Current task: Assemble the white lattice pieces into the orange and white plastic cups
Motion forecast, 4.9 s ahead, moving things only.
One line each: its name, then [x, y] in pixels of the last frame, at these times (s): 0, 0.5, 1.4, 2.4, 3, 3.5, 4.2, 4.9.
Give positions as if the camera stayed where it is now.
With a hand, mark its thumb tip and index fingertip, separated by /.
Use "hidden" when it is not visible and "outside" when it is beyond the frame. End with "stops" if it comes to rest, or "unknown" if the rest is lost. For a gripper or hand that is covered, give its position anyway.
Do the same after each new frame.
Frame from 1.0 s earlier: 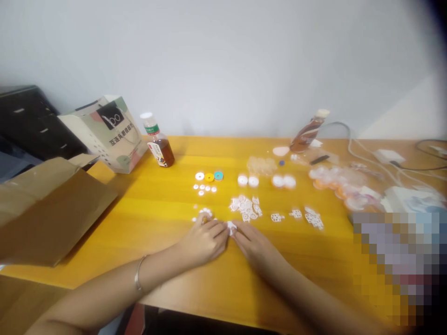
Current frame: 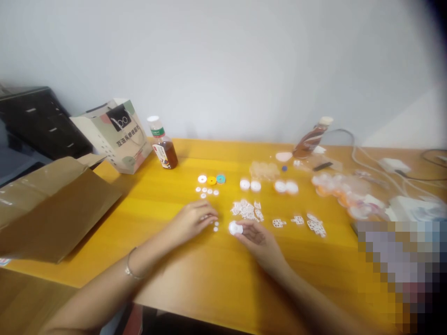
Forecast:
left hand: [216, 220]/[218, 219] [198, 221]/[198, 225] [224, 235]/[234, 234] [216, 231]/[217, 231] [221, 230]/[219, 228] [225, 233]/[229, 230] [225, 236]/[234, 235] [233, 234]/[230, 229]

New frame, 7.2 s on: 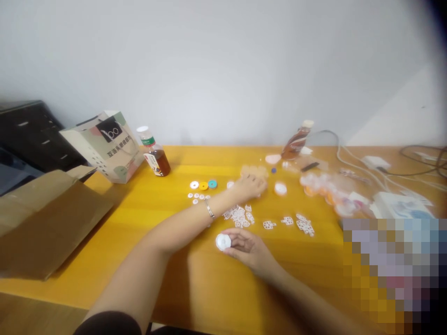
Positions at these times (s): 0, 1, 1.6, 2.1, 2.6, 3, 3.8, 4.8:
white plastic cup with gear insert: [223, 242] [233, 227] [231, 226] [229, 230] [229, 235] [228, 236] [227, 238] [227, 243]
orange plastic cup: hidden [218, 223] [219, 222] [222, 228] [225, 235] [224, 236] [223, 238] [223, 240]
left hand: [257, 189]/[264, 183] [213, 225]/[220, 212] [217, 230]/[221, 214] [221, 238]/[227, 219] [222, 244]/[229, 226] [221, 243]/[230, 226] [221, 245]/[226, 228] [220, 247]/[229, 233]
right hand: [224, 251]/[223, 235] [234, 234]/[232, 218] [232, 233]/[230, 217] [229, 239]/[225, 221] [228, 242]/[223, 223] [228, 243]/[222, 224] [230, 243]/[232, 222] [226, 246]/[224, 231]

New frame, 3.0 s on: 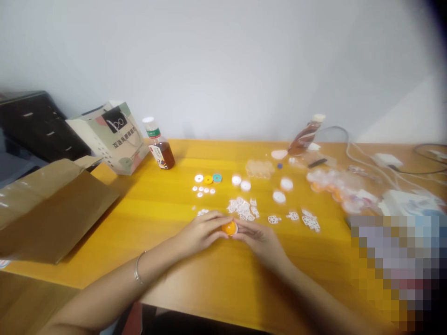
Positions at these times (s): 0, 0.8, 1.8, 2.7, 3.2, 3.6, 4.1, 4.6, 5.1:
white plastic cup with gear insert: [234, 229] [233, 231] [233, 235] [233, 192] [237, 188] [238, 189] [237, 190] [234, 193] [231, 194]
orange plastic cup: [230, 228] [229, 230] [229, 232] [231, 186] [232, 185] [230, 184] [231, 187] [228, 191] [226, 192]
left hand: [227, 235]/[236, 219] [227, 237]/[232, 220] [226, 239]/[236, 226] [229, 193]/[241, 175] [233, 193]/[236, 176] [229, 193]/[233, 176] [230, 195]/[232, 179] [229, 196]/[234, 185] [228, 200]/[232, 189]
right hand: [234, 235]/[228, 217] [236, 236]/[239, 215] [232, 239]/[230, 224] [243, 189]/[235, 186] [247, 188]/[237, 181] [246, 190]/[239, 185] [243, 191]/[240, 183] [239, 194]/[237, 185] [240, 193]/[235, 192]

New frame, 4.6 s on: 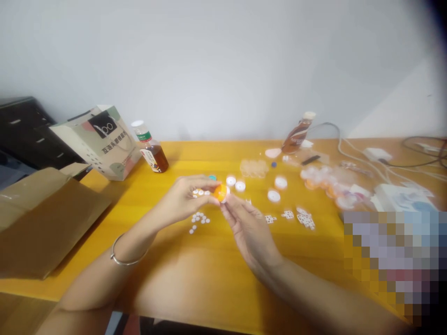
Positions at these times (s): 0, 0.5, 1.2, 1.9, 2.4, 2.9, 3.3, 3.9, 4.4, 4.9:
white plastic cup with gear insert: [225, 195] [223, 197] [234, 214] [232, 219] [238, 218] [237, 220] [238, 219] [237, 217] [239, 216] [234, 220]
orange plastic cup: [219, 194] [218, 195] [225, 264] [224, 259] [224, 259] [224, 259] [224, 259] [224, 259] [227, 231] [226, 219]
left hand: [220, 199]/[225, 188] [220, 203]/[224, 191] [225, 266]/[227, 261] [230, 225]/[235, 217] [235, 222]/[235, 221] [234, 218]/[237, 219] [235, 220]/[232, 215] [233, 216]/[229, 214] [227, 241]/[232, 229] [228, 229]/[225, 214]
right hand: [230, 196]/[228, 187] [231, 195]/[227, 194] [239, 211]/[235, 209] [238, 216]/[235, 215] [239, 218]/[246, 222] [241, 216]/[246, 221] [241, 217]/[245, 222] [242, 213]/[239, 211] [245, 213]/[242, 211] [238, 217]/[235, 213]

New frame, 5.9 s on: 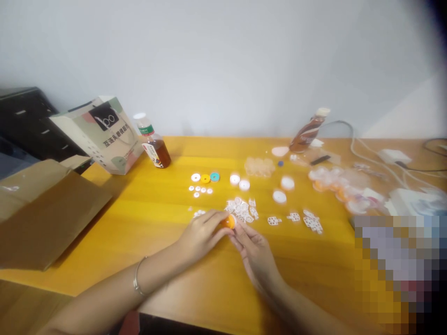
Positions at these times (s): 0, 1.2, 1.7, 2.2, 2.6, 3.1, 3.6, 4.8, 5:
white plastic cup with gear insert: [235, 222] [235, 227] [233, 224] [234, 227] [231, 227] [233, 221] [235, 220] [226, 238] [225, 240]
orange plastic cup: [230, 221] [231, 226] [228, 223] [229, 226] [227, 225] [219, 217] [220, 260] stops
left hand: [230, 230]/[232, 214] [230, 235]/[234, 224] [228, 231]/[232, 213] [227, 233]/[234, 219] [228, 234]/[232, 216] [218, 225]/[221, 210] [223, 269]/[224, 257] [213, 238]/[224, 235] [214, 238]/[222, 237]
right hand: [236, 224]/[232, 215] [235, 229]/[233, 217] [236, 226]/[231, 216] [235, 229]/[231, 219] [235, 225]/[229, 219] [240, 222]/[235, 216] [243, 219]/[238, 215] [225, 240]/[217, 231] [225, 241]/[216, 232]

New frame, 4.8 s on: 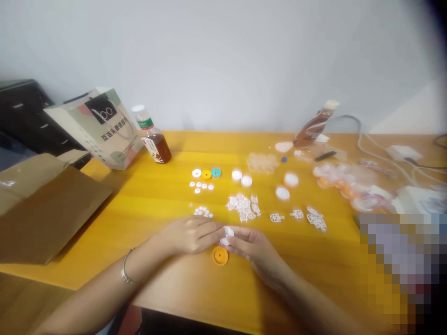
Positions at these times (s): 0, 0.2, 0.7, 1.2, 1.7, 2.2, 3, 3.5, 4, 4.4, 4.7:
white plastic cup with gear insert: [227, 235] [227, 237] [228, 233] [235, 219] [234, 219] [234, 223] [234, 224] [234, 225] [234, 226] [231, 233] [228, 236]
orange plastic cup: [221, 256] [221, 256] [221, 256] [222, 236] [224, 218] [229, 223] [230, 224] [229, 225] [231, 227] [228, 230] [225, 231]
right hand: [227, 237]/[218, 228] [226, 239]/[217, 229] [231, 233]/[222, 223] [244, 216]/[240, 214] [242, 219]/[237, 212] [238, 224]/[232, 214] [235, 227]/[231, 216] [235, 228]/[232, 217] [236, 228]/[231, 218] [236, 228]/[228, 223] [233, 230]/[231, 223]

